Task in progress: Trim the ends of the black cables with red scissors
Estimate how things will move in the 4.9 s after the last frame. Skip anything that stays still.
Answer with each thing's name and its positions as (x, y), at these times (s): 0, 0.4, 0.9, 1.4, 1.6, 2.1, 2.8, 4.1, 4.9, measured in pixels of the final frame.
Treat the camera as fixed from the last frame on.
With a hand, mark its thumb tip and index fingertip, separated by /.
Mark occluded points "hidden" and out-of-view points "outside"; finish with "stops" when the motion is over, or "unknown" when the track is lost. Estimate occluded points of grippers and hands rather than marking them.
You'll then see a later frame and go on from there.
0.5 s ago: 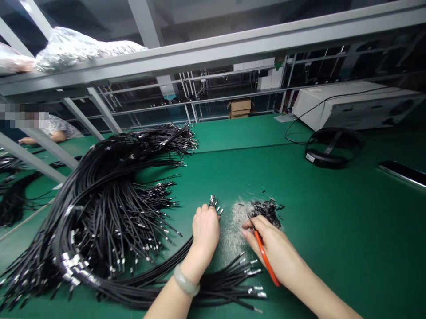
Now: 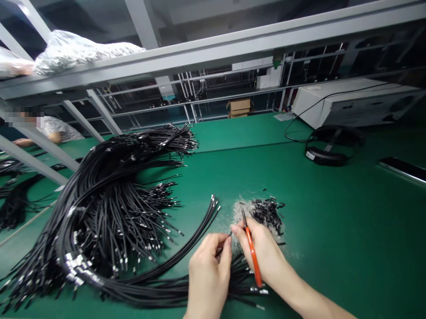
red scissors: (252, 248) (257, 256) (254, 259) (254, 258) (262, 253) (261, 252) (266, 251) (258, 257) (255, 261)
black cable: (228, 237) (233, 238) (234, 240) (236, 240) (235, 239) (231, 244) (236, 255) (234, 243) (234, 242)
left hand: (230, 241)/(233, 244) (233, 240)/(235, 249) (235, 240)/(236, 250) (235, 238)/(236, 247) (236, 238)/(236, 244) (235, 245)/(236, 257) (237, 255)/(241, 266) (235, 246)/(237, 256) (237, 243)/(238, 252)
right hand: (234, 227)/(236, 237) (245, 239)/(247, 242) (245, 246)/(250, 245) (246, 243)/(251, 244) (249, 237)/(255, 240) (234, 241)/(235, 247) (240, 248)/(238, 254) (246, 240)/(248, 247) (249, 253)/(254, 248)

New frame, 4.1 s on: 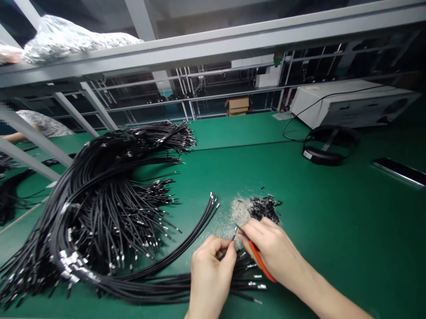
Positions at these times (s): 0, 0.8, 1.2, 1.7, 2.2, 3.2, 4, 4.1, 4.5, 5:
red scissors: (256, 253) (253, 257) (254, 257) (264, 249) (268, 247) (265, 257) (271, 257) (262, 266) (258, 264) (255, 250)
black cable: (232, 239) (232, 239) (232, 239) (233, 240) (230, 238) (231, 240) (233, 257) (234, 255) hidden hidden
left hand: (233, 243)/(235, 253) (235, 239)/(236, 248) (234, 239)/(236, 248) (234, 242)/(235, 245) (231, 242)/(231, 248) (233, 245)/(233, 254) (247, 274)/(250, 284) (235, 265)/(242, 272) (210, 211)/(210, 214) (212, 211)/(211, 215)
right hand: (244, 237)/(246, 243) (246, 249)/(251, 244) (246, 245)/(251, 243) (238, 235)/(239, 241) (245, 225)/(243, 225) (248, 240)/(253, 243) (249, 240)/(258, 244) (247, 250)/(254, 252) (243, 248)/(243, 247) (237, 230)/(235, 232)

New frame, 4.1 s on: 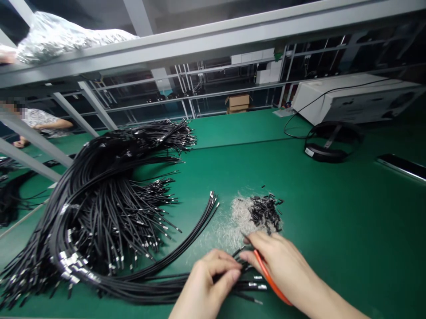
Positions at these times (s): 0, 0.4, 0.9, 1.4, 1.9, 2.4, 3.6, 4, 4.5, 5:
red scissors: (263, 267) (258, 264) (255, 251) (249, 244) (231, 244) (247, 253) (247, 255) (248, 256) (263, 238) (255, 239)
black cable: hidden (214, 208) (216, 213) (213, 214) (219, 232) (222, 238) (227, 236) (228, 236) (229, 235) (225, 234)
left hand: (235, 266)/(242, 273) (210, 211)/(210, 214) (211, 211)/(211, 215) (207, 220)/(208, 224) (219, 235)/(224, 240) (223, 241)/(225, 252) (228, 238)/(230, 245) (230, 234)/(230, 244) (232, 239)/(231, 238) (226, 233)/(226, 241)
right hand: (247, 250)/(254, 252) (243, 248)/(243, 247) (237, 230)/(235, 232) (238, 222)/(235, 224) (227, 223)/(229, 232) (230, 237)/(231, 235) (238, 253)/(244, 242) (239, 250)/(244, 243) (250, 222)/(250, 222) (229, 232)/(232, 234)

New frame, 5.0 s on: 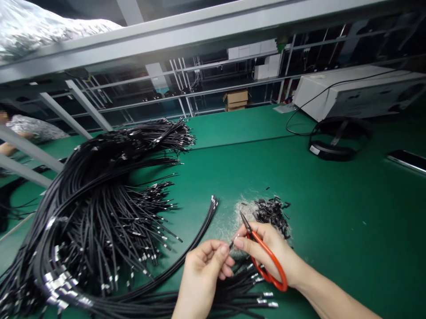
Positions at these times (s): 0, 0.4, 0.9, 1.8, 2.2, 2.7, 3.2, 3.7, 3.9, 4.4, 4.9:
red scissors: (264, 252) (270, 253) (271, 268) (257, 268) (262, 259) (256, 253) (263, 264) (255, 263) (266, 261) (266, 252) (264, 252)
black cable: (230, 245) (237, 256) (233, 250) (232, 249) (231, 245) (233, 243) (229, 241) (229, 245) (233, 243) (231, 248) (230, 246)
left hand: (232, 245)/(231, 252) (238, 254)/(240, 269) (237, 252)/(240, 261) (236, 252)/(239, 257) (236, 249)/(239, 251) (233, 255)/(238, 247) (232, 249)/(234, 251) (233, 250)/(235, 252) (234, 253)/(236, 251) (230, 259)/(235, 251) (232, 254)/(233, 253)
right hand: (235, 244)/(238, 245) (242, 254)/(240, 255) (252, 255)/(261, 250) (253, 254)/(252, 256) (249, 241)/(252, 249) (234, 236)/(239, 248) (245, 254)/(255, 246) (245, 249)/(250, 251) (244, 245)/(249, 244) (238, 246)/(238, 244) (236, 243)/(239, 247)

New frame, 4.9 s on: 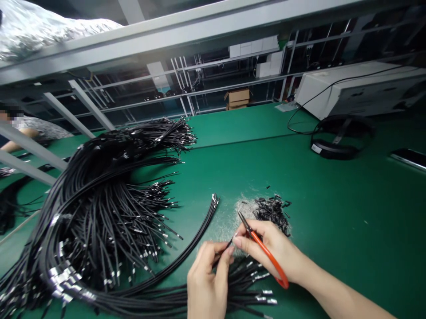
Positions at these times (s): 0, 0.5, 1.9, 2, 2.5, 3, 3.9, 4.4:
red scissors: (264, 250) (265, 253) (271, 246) (267, 243) (267, 239) (269, 232) (247, 251) (251, 253)
black cable: (230, 244) (232, 244) (247, 283) hidden hidden hidden hidden hidden
black cable: hidden hidden hidden hidden (223, 229) (237, 235) (232, 237) (227, 234)
left hand: (231, 251)/(232, 251) (232, 254)/(236, 252) (243, 284)/(245, 271) (215, 247)/(218, 242) (208, 245)/(209, 249) (234, 240)/(239, 244) (233, 246)/(237, 240) (232, 237)/(232, 237)
right hand: (235, 240)/(238, 245) (239, 242)/(241, 251) (256, 225)/(257, 231) (255, 226)/(256, 233) (245, 223)/(243, 219) (247, 214)/(252, 221) (240, 232)/(241, 242) (237, 244)/(245, 240)

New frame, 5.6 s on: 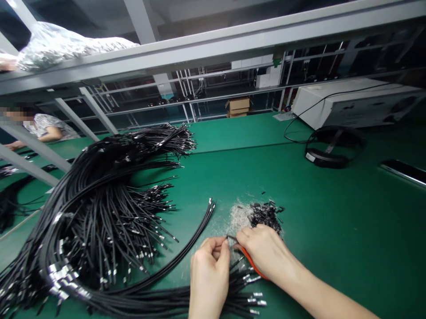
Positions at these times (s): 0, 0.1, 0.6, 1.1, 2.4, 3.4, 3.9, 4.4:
red scissors: (246, 255) (246, 253) (257, 249) (257, 252) (244, 255) (259, 248) (254, 249) (246, 259)
left hand: (229, 240)/(230, 245) (229, 239)/(230, 242) (232, 249)/(231, 249) (230, 251)/(233, 251) (229, 238)/(229, 249) (231, 242)/(229, 247) (230, 243)/(231, 250) (229, 237)/(228, 249)
right hand: (239, 243)/(243, 247) (239, 240)/(244, 245) (232, 240)/(235, 241) (230, 238)/(233, 245) (233, 246)/(239, 246) (235, 229)/(237, 240) (238, 233)/(241, 241) (232, 247)/(240, 248)

